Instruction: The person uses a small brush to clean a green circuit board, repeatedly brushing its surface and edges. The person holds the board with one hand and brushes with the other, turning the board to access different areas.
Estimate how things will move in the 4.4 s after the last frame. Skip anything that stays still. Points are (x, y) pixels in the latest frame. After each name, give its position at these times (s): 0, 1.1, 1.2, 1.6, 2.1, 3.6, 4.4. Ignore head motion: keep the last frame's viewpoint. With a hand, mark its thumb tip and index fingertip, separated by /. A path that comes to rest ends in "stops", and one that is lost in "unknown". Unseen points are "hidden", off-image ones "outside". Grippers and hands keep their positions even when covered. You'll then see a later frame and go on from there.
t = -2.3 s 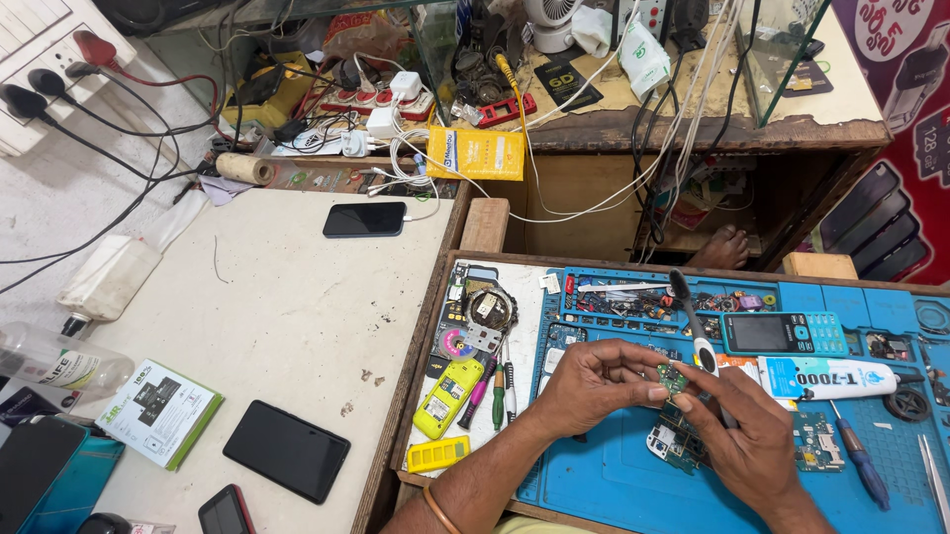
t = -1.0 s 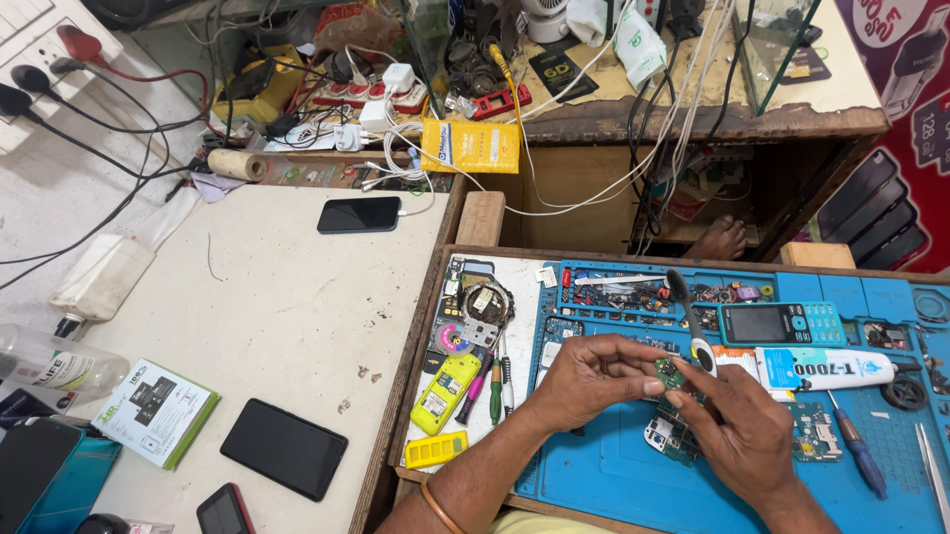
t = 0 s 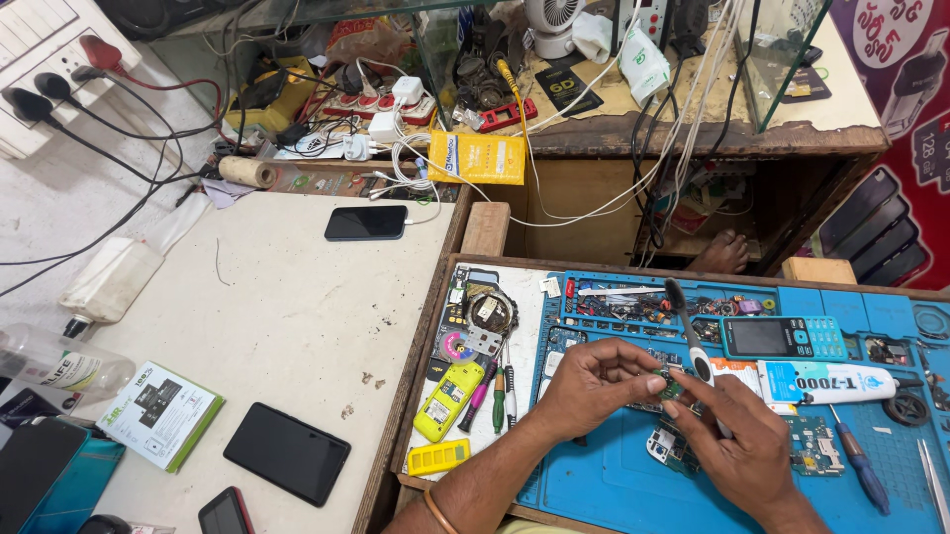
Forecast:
small green circuit board: (669, 387) (676, 397) (676, 397) (673, 403) (671, 407) (673, 392) (676, 389)
black and white toothbrush: (698, 356) (700, 360) (701, 359) (689, 364) (683, 370) (703, 360) (704, 359)
left hand: (653, 384)/(658, 371) (661, 401)/(650, 400) (663, 401)/(651, 400) (660, 403)/(643, 404) (658, 408)/(642, 405) (657, 388)/(660, 385) (656, 391)/(667, 373)
right hand: (669, 412)/(676, 369) (665, 419)/(679, 379) (665, 420)/(679, 381) (660, 425)/(672, 380) (658, 429)/(666, 380) (669, 419)/(681, 375) (673, 412)/(682, 369)

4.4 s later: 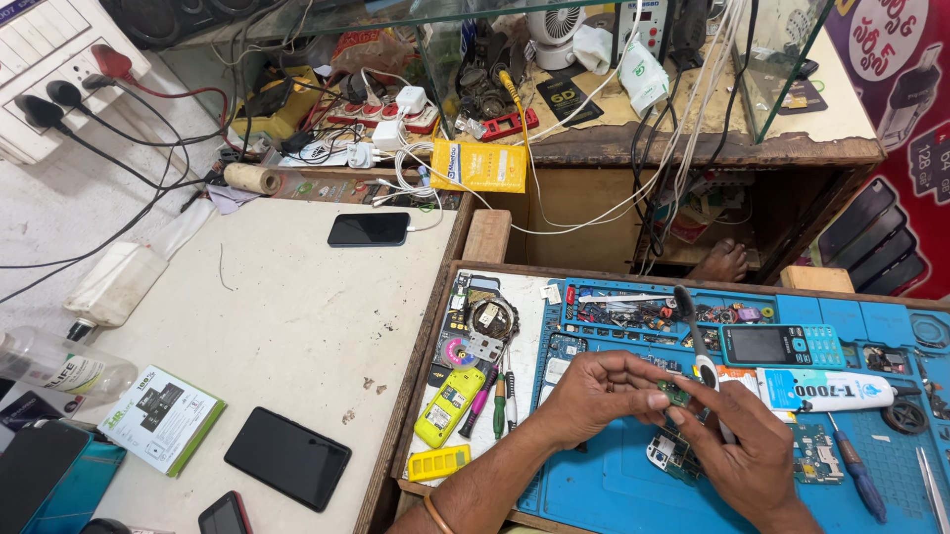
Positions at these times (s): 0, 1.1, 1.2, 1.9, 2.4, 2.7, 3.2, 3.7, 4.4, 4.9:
small green circuit board: (675, 395) (671, 397) (671, 398) (674, 400) (674, 399) (676, 408) (675, 411) (670, 414) (672, 412) (677, 410)
left hand: (656, 396)/(666, 378) (653, 383)/(655, 398) (653, 383)/(653, 400) (656, 395)/(653, 387) (654, 389)/(660, 392) (654, 391)/(662, 395) (661, 404)/(668, 400) (659, 407)/(659, 409) (662, 409)/(657, 412) (659, 400)/(664, 394)
right hand: (673, 417)/(681, 375) (670, 419)/(679, 378) (667, 421)/(676, 376) (682, 407)/(685, 399) (665, 423)/(675, 375) (660, 426)/(669, 379) (665, 428)/(676, 386) (655, 435)/(671, 389) (658, 434)/(673, 381) (667, 427)/(681, 382)

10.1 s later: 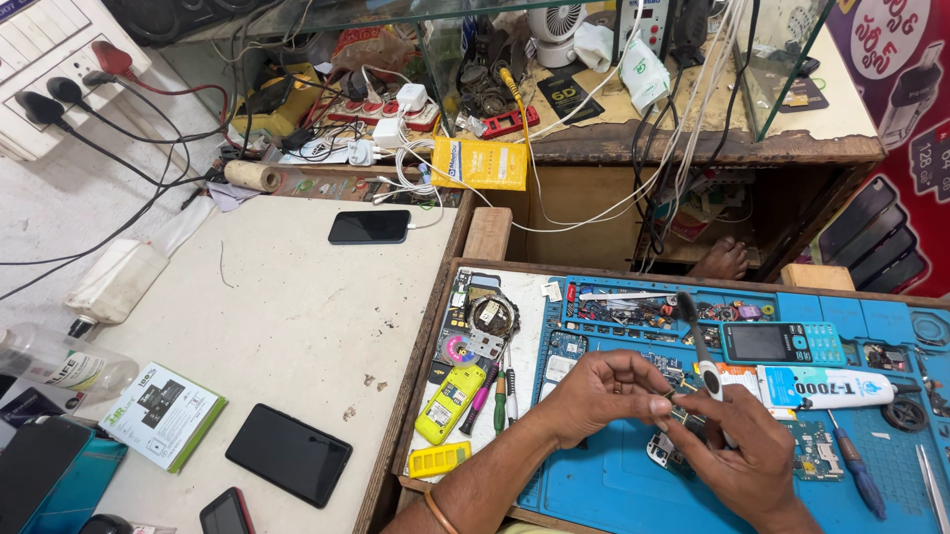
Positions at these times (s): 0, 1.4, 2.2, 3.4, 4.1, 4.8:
small green circuit board: (680, 411) (672, 411) (674, 414) (673, 409) (674, 404) (670, 385)
left hand: (660, 403)/(664, 387) (659, 398)/(657, 401) (663, 414)/(656, 418) (661, 407)/(658, 403) (657, 391)/(664, 392) (648, 373)/(664, 389)
right hand: (668, 424)/(684, 395) (664, 430)/(675, 386) (660, 437)/(673, 389) (660, 431)/(675, 380) (670, 421)/(682, 385) (678, 408)/(686, 368)

